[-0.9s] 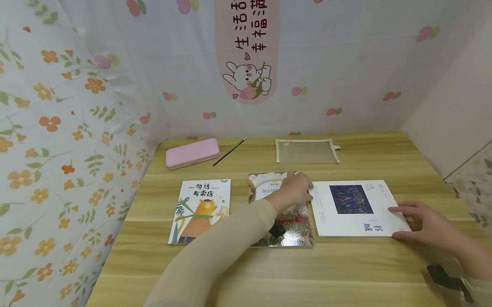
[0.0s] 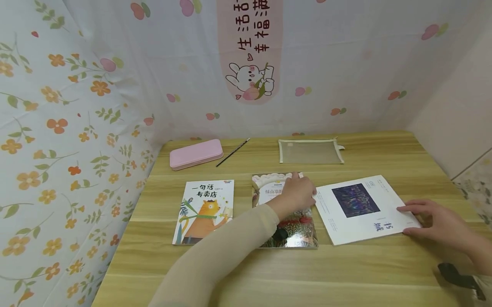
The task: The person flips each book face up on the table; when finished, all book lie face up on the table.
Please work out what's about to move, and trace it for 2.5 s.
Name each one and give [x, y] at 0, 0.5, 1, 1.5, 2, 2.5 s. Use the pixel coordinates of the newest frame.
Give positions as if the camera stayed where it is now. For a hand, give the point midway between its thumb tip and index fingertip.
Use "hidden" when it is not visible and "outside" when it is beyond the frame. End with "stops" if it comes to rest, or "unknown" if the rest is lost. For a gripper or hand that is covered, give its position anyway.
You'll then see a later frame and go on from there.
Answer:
left hand: [319, 198] [320, 205] [325, 211] [328, 226] [335, 240] [342, 245]
right hand: [404, 223] [407, 217] [407, 209] [403, 201] [392, 194] [383, 188]

